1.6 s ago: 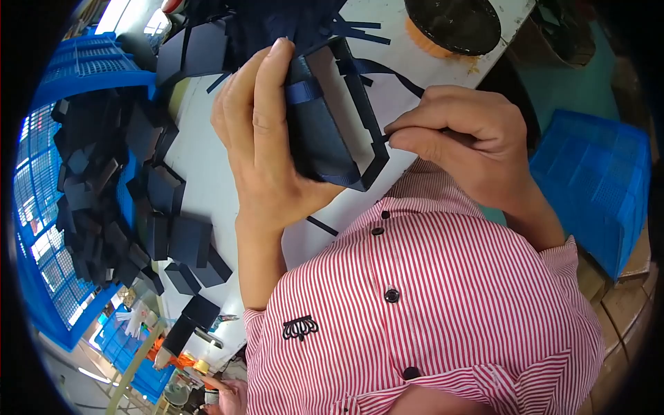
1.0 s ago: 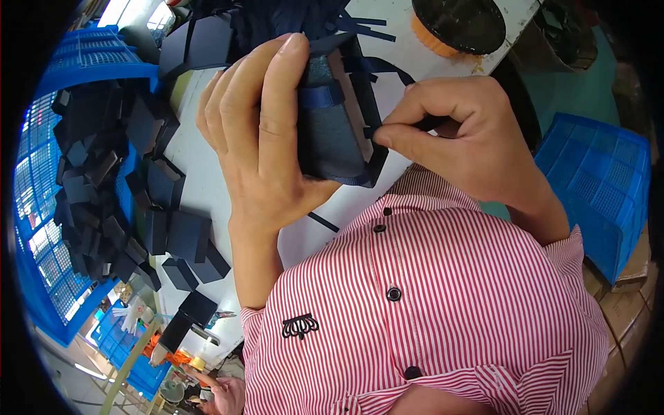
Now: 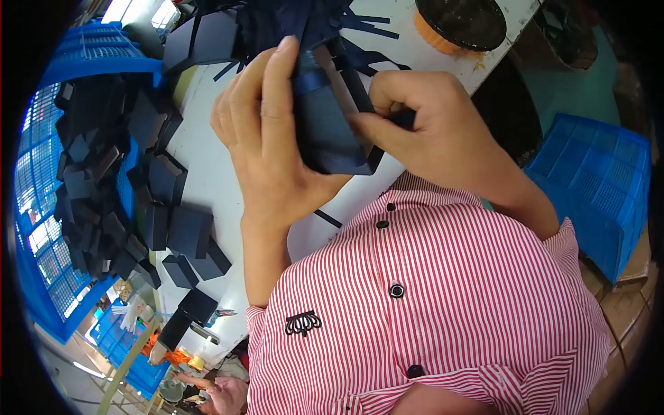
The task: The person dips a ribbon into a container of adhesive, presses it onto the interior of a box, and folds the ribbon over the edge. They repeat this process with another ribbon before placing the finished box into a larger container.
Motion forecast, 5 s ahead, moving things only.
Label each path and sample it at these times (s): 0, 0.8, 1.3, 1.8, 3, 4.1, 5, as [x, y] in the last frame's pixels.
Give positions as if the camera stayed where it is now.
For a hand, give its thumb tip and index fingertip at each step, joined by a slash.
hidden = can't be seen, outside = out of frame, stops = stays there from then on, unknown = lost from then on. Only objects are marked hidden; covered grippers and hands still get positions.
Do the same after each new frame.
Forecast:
dark navy cardboard box: [330, 109] [232, 209] [275, 333] hidden hidden hidden hidden
navy ribbon strip: [382, 60] [270, 158] [263, 309] hidden hidden hidden hidden
dark navy cardboard box: [190, 230] [190, 230] [190, 230] [193, 211] [238, 174] stops
navy ribbon strip: hidden hidden hidden hidden [310, 129] hidden [499, 51]
left hand: [343, 128]/[293, 39] [279, 222]/[193, 190] [286, 322]/[242, 325] [206, 233]/[180, 230] [305, 135]/[300, 109] [312, 98]/[312, 77] [268, 174]/[225, 145]
right hand: [352, 129]/[369, 121] [315, 132]/[335, 141] [275, 78]/[278, 72] [342, 125]/[338, 118] [309, 127]/[312, 131] [582, 78]/[564, 71] [503, 52]/[503, 66]

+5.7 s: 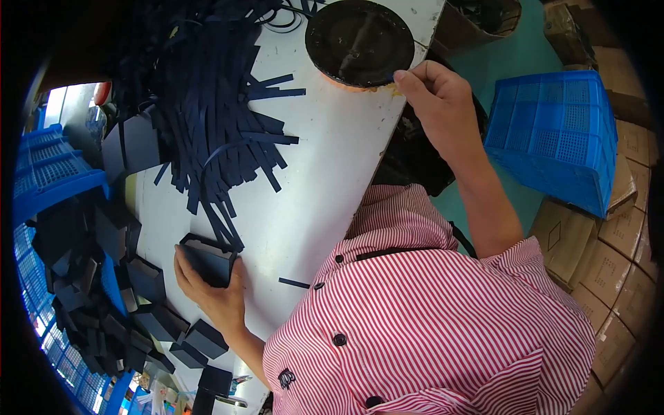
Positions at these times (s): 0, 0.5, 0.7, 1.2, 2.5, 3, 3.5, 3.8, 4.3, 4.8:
dark navy cardboard box: [209, 260] [270, 218] [298, 192] [284, 195] [306, 209] [310, 207] [297, 214] [304, 212] [281, 221] [265, 214]
navy ribbon strip: [395, 78] [391, 79] [394, 81] [393, 83] [305, 176] [340, 157] [300, 180] [332, 156] [318, 176] [378, 176]
left hand: [233, 264]/[178, 247] [287, 237]/[237, 186] [312, 218]/[276, 155] [319, 220]/[233, 160] [335, 243]/[280, 203] [339, 250]/[325, 215] [317, 250]/[245, 201] [324, 248]/[266, 191] [329, 267]/[206, 201] [314, 250]/[195, 192]
right hand: [397, 76]/[401, 88] [395, 78]/[398, 88] [397, 78]/[404, 93] [396, 81]/[402, 89] [319, 176]/[330, 169] [319, 171]/[332, 158] [309, 185]/[324, 186] [299, 176]/[322, 178] [378, 186]/[343, 190] [478, 193]/[462, 200]

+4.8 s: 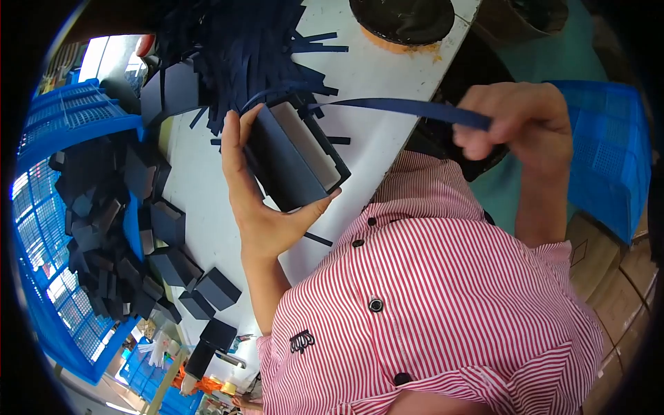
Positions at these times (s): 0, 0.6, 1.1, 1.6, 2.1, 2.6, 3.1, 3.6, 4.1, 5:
dark navy cardboard box: [296, 154] [344, 143] [366, 135] [359, 132] [344, 127] [299, 142] [290, 149] [295, 147] [285, 157] [270, 164]
navy ribbon strip: [410, 107] [427, 108] [421, 92] [419, 91] [413, 93] [364, 92] [351, 90] [344, 91] [325, 96] hidden
left hand: [340, 192]/[229, 114] [361, 183]/[305, 89] [378, 176]/[344, 84] [371, 174]/[329, 80] [361, 168]/[304, 73] [333, 176]/[227, 101] [330, 180]/[232, 127] [339, 190]/[280, 147] [323, 188]/[210, 135] [314, 166]/[224, 153]
right hand: [510, 139]/[494, 139] [460, 56]/[440, 59] [424, 41]/[415, 58] [426, 44]/[418, 62] [428, 68]/[422, 82] [372, 151]/[370, 142] [353, 155]/[360, 150] [350, 161]/[357, 145] [335, 170]/[336, 162] [307, 178]/[300, 148]

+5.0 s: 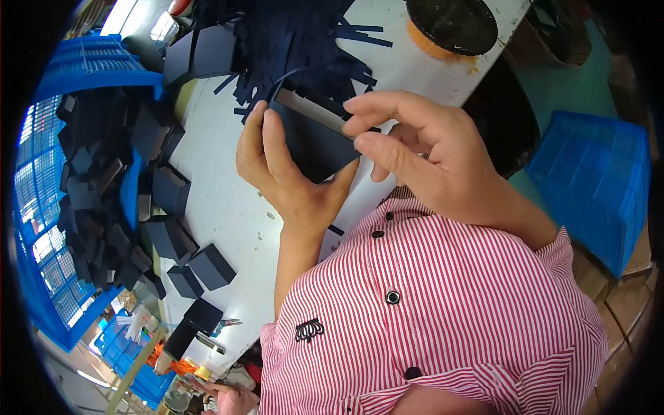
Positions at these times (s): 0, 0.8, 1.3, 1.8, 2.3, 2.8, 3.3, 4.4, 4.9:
dark navy cardboard box: [313, 135] [329, 204] [279, 206] [269, 209] [278, 189] [327, 192] [337, 170] [353, 149] [353, 139]
navy ribbon strip: hidden [300, 193] [248, 214] [241, 217] [244, 193] [298, 199] [302, 182] [322, 168] [331, 166]
navy ribbon strip: hidden [300, 118] [300, 118] [297, 119] [294, 121] [318, 107] [470, 66] [487, 52] [486, 52]
left hand: [351, 147]/[273, 110] [282, 245]/[332, 139] [292, 256]/[270, 186] [293, 251]/[265, 174] [298, 246]/[279, 152] [347, 255]/[326, 133] [377, 231]/[325, 119] [402, 200]/[325, 99] [395, 185]/[318, 85]
right hand: [362, 150]/[356, 121] [377, 189]/[367, 181] [317, 113]/[324, 104] [279, 120]/[281, 112] [299, 133]/[294, 133] [303, 105]/[300, 109] [489, 70]/[475, 80] [500, 56]/[497, 68] [497, 57]/[495, 68]

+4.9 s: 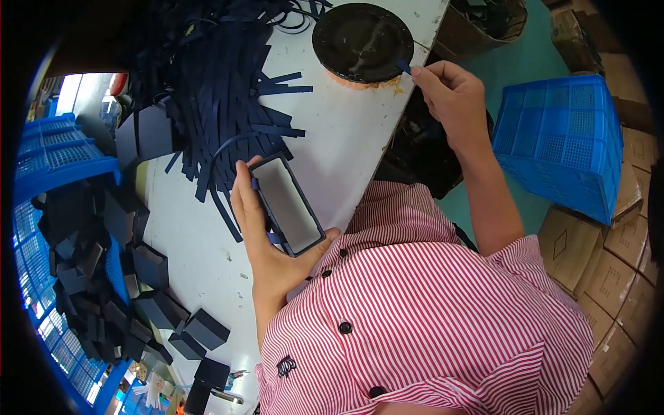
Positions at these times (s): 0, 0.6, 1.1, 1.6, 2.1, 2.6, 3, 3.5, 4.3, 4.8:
dark navy cardboard box: [286, 204] [278, 201] [267, 209] [257, 215] [254, 216] [260, 212] [263, 207] [269, 209] [263, 207] [244, 215]
navy ribbon strip: [273, 234] [272, 230] [272, 244] [269, 255] [269, 257] [274, 243] [275, 238] [281, 242] [273, 236] [250, 242]
navy ribbon strip: [405, 67] [406, 74] [322, 144] [254, 182] [249, 183] [288, 158] [289, 155] [286, 157] [252, 164] [267, 172]
left hand: [338, 233]/[242, 163] [323, 214]/[227, 162] [310, 212]/[201, 176] [295, 212]/[187, 188] [294, 213]/[192, 192] [273, 211]/[232, 181] [270, 212]/[227, 176] [271, 216]/[230, 178] [279, 219]/[220, 175] [279, 226]/[193, 183]
right hand: [415, 71]/[416, 83] [417, 77]/[418, 89] [342, 149]/[332, 144] [265, 181]/[266, 173] [259, 183]/[264, 172] [260, 178]/[271, 158] [257, 174]/[265, 163] [256, 179]/[279, 165] [257, 180]/[265, 170] [305, 185]/[284, 185]

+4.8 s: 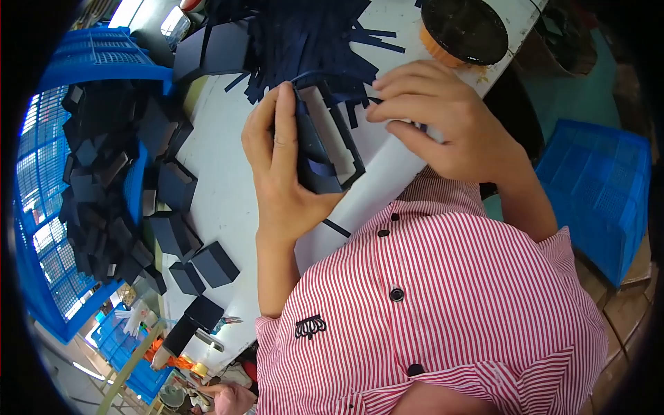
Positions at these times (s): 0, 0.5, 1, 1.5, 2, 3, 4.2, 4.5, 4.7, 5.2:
dark navy cardboard box: [324, 137] [330, 131] [414, 136] [425, 130] [420, 124] [402, 108] [359, 120] [359, 120] [359, 122] [349, 128]
navy ribbon strip: [320, 167] [321, 159] [408, 159] [422, 155] [414, 145] [396, 135] [363, 172] [365, 171] [375, 172] [351, 162]
navy ribbon strip: [365, 100] [478, 98] [482, 118] [466, 110] [472, 105] [463, 90] [414, 84] [412, 85] [406, 84] [396, 97]
left hand: [348, 164]/[287, 82] [354, 161]/[302, 81] [408, 169]/[419, 86] [417, 159]/[434, 83] [410, 156]/[423, 72] [405, 141]/[395, 48] [380, 132]/[330, 51] [372, 130]/[343, 61] [368, 134]/[369, 76] [352, 149]/[330, 68]
right hand: [400, 124]/[379, 118] [554, 149]/[534, 141] [524, 103]/[511, 91] [496, 69]/[490, 78] [489, 63]/[483, 74] [496, 89]/[490, 91] [401, 148]/[409, 143] [397, 145]/[409, 143] [394, 144]/[406, 142] [391, 142]/[396, 151]

